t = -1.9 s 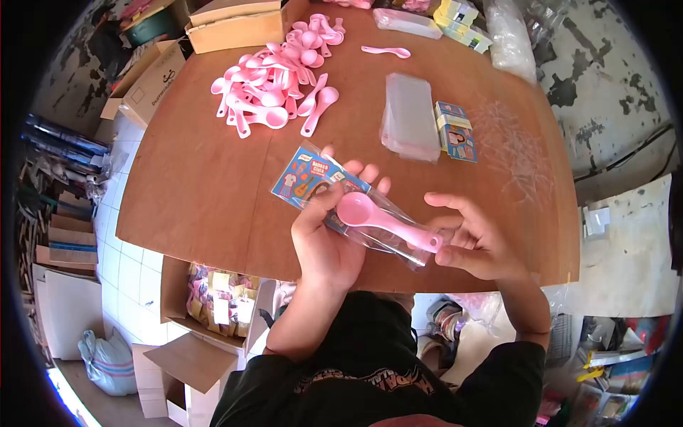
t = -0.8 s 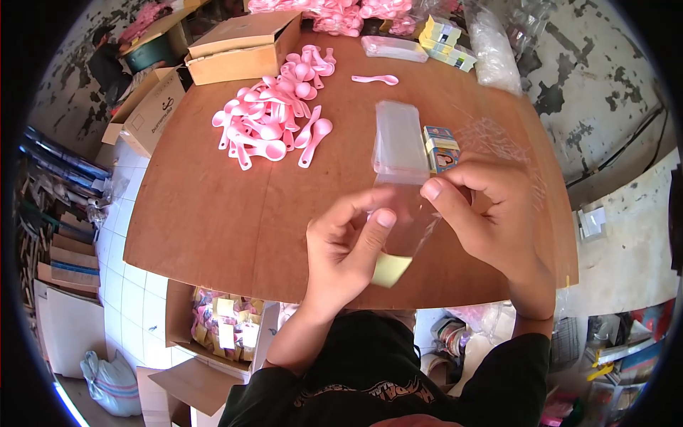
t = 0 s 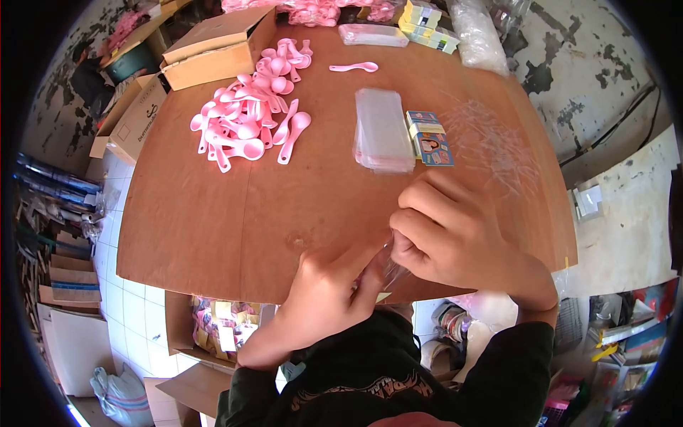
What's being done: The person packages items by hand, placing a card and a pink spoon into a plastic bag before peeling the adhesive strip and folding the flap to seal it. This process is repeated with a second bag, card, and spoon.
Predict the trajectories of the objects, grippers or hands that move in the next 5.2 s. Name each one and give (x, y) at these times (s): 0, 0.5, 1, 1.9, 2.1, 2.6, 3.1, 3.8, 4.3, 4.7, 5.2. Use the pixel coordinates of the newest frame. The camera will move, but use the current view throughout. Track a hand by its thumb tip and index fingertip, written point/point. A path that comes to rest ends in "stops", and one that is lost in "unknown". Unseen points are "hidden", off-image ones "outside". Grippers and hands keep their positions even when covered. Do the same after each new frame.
clear plastic bag: (391, 265) (362, 281) (356, 236) (364, 225) (365, 244) (369, 251) (358, 256) hidden hidden hidden hidden
blue picture card with yellow back: (382, 296) (376, 283) (369, 269) (363, 256) (364, 263) (364, 271) (358, 278) hidden hidden hidden hidden
pink plastic spoon: hidden (354, 290) (355, 256) (353, 225) (352, 229) (349, 232) (341, 240) hidden hidden hidden hidden
clear plastic bag: hidden hidden hidden hidden hidden hidden hidden (377, 129) (362, 159) (342, 198) (331, 235)
left hand: (372, 257)/(388, 231) (333, 275)/(334, 242) (320, 241)/(317, 219) (343, 218)/(352, 200) (339, 222)/(348, 202) (332, 230)/(341, 221) (346, 261)/(339, 231) outside unknown
right hand: (412, 232)/(416, 228) (495, 111)/(494, 115) (494, 129)/(483, 120) (389, 217)/(378, 206) (396, 219)/(383, 206) (400, 223)/(387, 226) (377, 253)/(375, 231) (392, 155)/(393, 151) unknown

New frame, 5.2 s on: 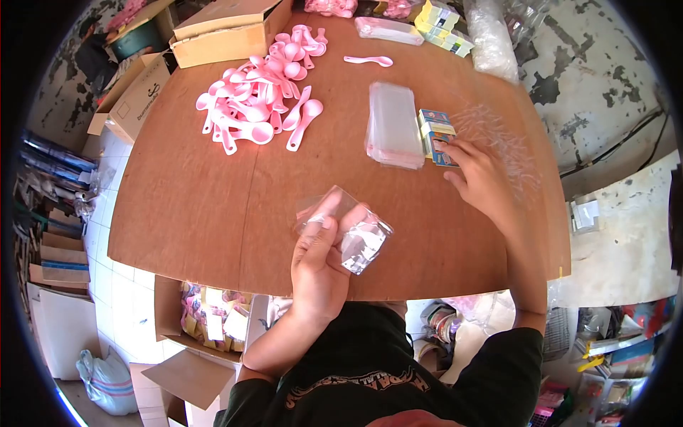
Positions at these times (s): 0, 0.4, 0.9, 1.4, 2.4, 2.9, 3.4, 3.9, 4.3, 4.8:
clear plastic bag: (344, 227) (334, 211) (312, 202) (325, 211) (335, 219) (342, 229) (347, 231) (327, 222) (300, 223) (297, 223)
blue picture card with yellow back: (442, 151) (445, 140) (371, 184) (345, 215) (346, 222) (350, 233) (343, 231) (312, 216) (262, 213) (260, 209)
pink plastic spoon: (368, 60) (368, 60) (368, 60) (368, 60) (368, 60) (368, 60) (368, 60) (368, 60) (368, 60) (356, 42)
left hand: (328, 221)/(342, 198) (325, 206)/(322, 178) (297, 194)/(304, 170) (319, 203)/(330, 181) (364, 223)/(367, 194) (340, 219)/(338, 182) (336, 222)/(324, 184) (320, 213)/(322, 182) (252, 203)/(255, 179) (238, 192)/(259, 176)
right hand: (450, 167)/(448, 149) (469, 151)/(469, 142) (416, 210)/(408, 194) (383, 243)/(380, 230) (389, 227)/(388, 207) (385, 244)/(379, 245) (381, 244)/(375, 244) (362, 237)/(369, 218) (369, 73)/(366, 66) (371, 47)/(359, 37)

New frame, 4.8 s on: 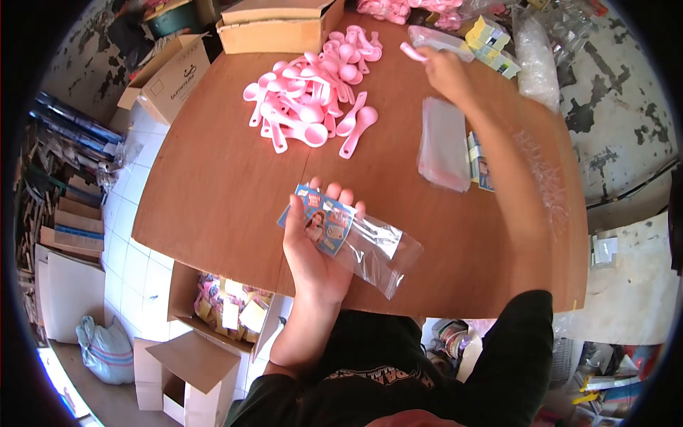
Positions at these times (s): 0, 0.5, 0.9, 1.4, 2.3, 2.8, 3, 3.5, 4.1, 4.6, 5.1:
clear plastic bag: (352, 237) (355, 235) (364, 241) (354, 238) (357, 238) (373, 245) (385, 249) (495, 229) (465, 277) (468, 289) (482, 294)
blue picture card with yellow back: (318, 220) (326, 216) (343, 225) (327, 224) (333, 225) (342, 226) (354, 230) (461, 224) hidden hidden hidden
pink plastic spoon: (415, 53) (440, 272) (421, 290) (412, 274) (410, 274) (407, 268) (402, 259) (507, 230) (472, 295) (465, 301) (464, 318)
left hand: (294, 198)/(317, 184) (289, 193)/(321, 180) (308, 198)/(343, 187) (290, 200)/(326, 184) (300, 200)/(333, 189) (313, 199)/(349, 188) (336, 203)/(370, 194) (345, 214)/(350, 186) (475, 283)/(477, 235) (458, 271)/(467, 244) (452, 289)/(477, 264)
right hand: (430, 62)/(419, 50) (462, 296)/(470, 294) (453, 326)/(457, 338) (452, 314)/(451, 322) (451, 310)/(449, 317) (447, 301)/(445, 309) (441, 288)/(440, 298) (536, 246)/(544, 242) (497, 261)/(492, 256) (491, 255)/(499, 250) (516, 244)/(519, 239)

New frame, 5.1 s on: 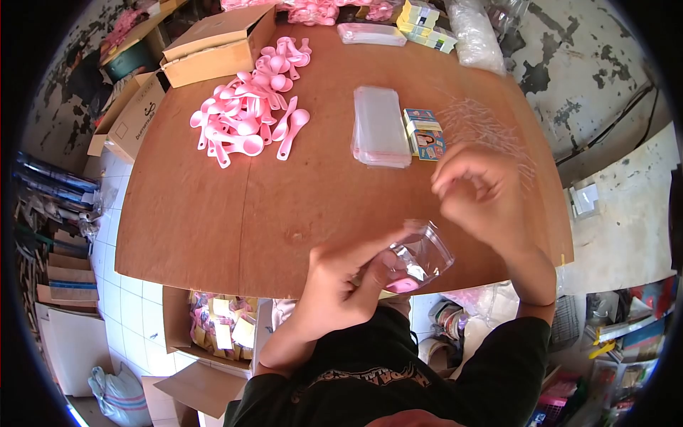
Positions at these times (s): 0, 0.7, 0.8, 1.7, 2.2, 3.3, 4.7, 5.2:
clear plastic bag: (416, 256) (402, 252) (402, 252) (352, 220) (353, 207) (360, 238) (343, 241) (300, 340)
blue picture card with yellow back: hidden hidden hidden (347, 265) (353, 241) (357, 253) (340, 254) (295, 342)
pink plastic spoon: (402, 284) (406, 269) (406, 271) (361, 238) (372, 214) (376, 220) (362, 223) (313, 336)
left hand: (382, 256)/(402, 226) (384, 250)/(396, 222) (384, 255)/(399, 226) (322, 227)/(311, 188) (329, 205)/(328, 180) (338, 215)/(335, 202) (327, 216)/(324, 201) (284, 344)/(282, 334)
right hand: (443, 198)/(441, 191) (414, 227)/(416, 217) (419, 228)/(419, 218) (439, 100)/(435, 96) (388, 203)/(378, 187) (390, 211)/(382, 203) (366, 240)/(366, 219) (382, 232)/(372, 203)

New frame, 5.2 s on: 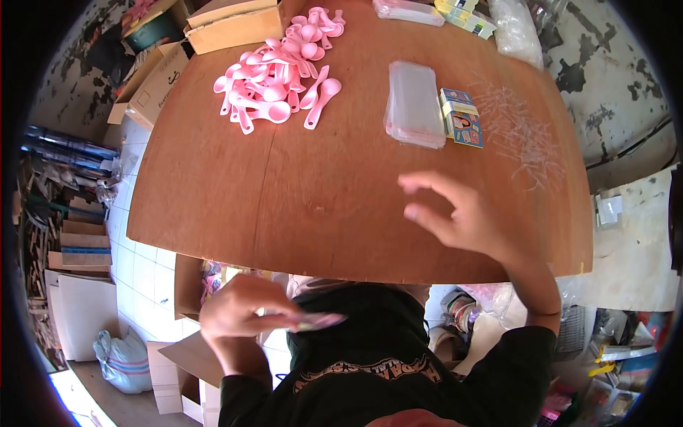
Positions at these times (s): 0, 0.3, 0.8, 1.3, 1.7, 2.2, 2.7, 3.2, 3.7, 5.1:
clear plastic bag: hidden (414, 100) (414, 100) (414, 100) (414, 100) (413, 104) (419, 105) (390, 157) (333, 194) (335, 190)
blue picture card with yellow back: hidden hidden hidden hidden hidden hidden hidden (465, 128) (465, 128) (440, 201)
left hand: (294, 325)/(294, 314) (248, 309)/(245, 294) (355, 334)/(376, 316) (398, 311)/(415, 291) (419, 288)/(434, 268) (426, 254)/(427, 231) (395, 176)/(397, 148) (382, 178)/(417, 192) (355, 203)/(362, 181) (357, 187)/(356, 165)
right hand: (413, 214)/(405, 182) (417, 162)/(418, 133) (436, 130)/(434, 123) (426, 136)/(431, 134) (431, 127)/(436, 129) (426, 131)/(434, 126) (436, 107)/(439, 113) (413, 203)/(414, 189) (469, 150)/(471, 135) (460, 237)/(462, 223)

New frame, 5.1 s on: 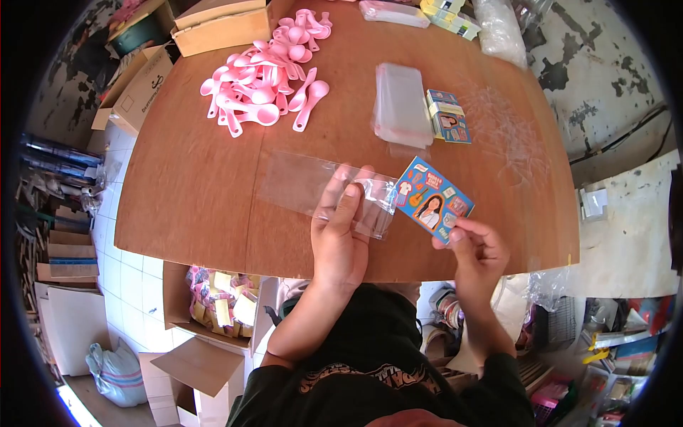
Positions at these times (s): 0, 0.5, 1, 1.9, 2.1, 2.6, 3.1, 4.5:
clear plastic bag: (329, 192) (305, 191) (313, 185) (338, 199) (344, 215) (347, 218) (367, 216) (303, 229)
blue picture card with yellow back: (432, 200) (394, 212) (382, 221) (360, 211) (364, 218) (363, 226) (372, 219) (271, 210)
left hand: (351, 188)/(348, 167) (340, 189)/(337, 168) (345, 190)/(341, 166) (400, 230)/(405, 208) (395, 229)/(399, 201) (349, 211)/(359, 181) (390, 224)/(392, 192) (266, 197)/(274, 171)
right hand: (452, 234)/(454, 221) (412, 253)/(416, 243) (399, 255)/(402, 248) (402, 239)/(408, 227) (405, 237)/(418, 218) (392, 245)/(385, 235) (402, 235)/(400, 230) (309, 86)/(300, 81)

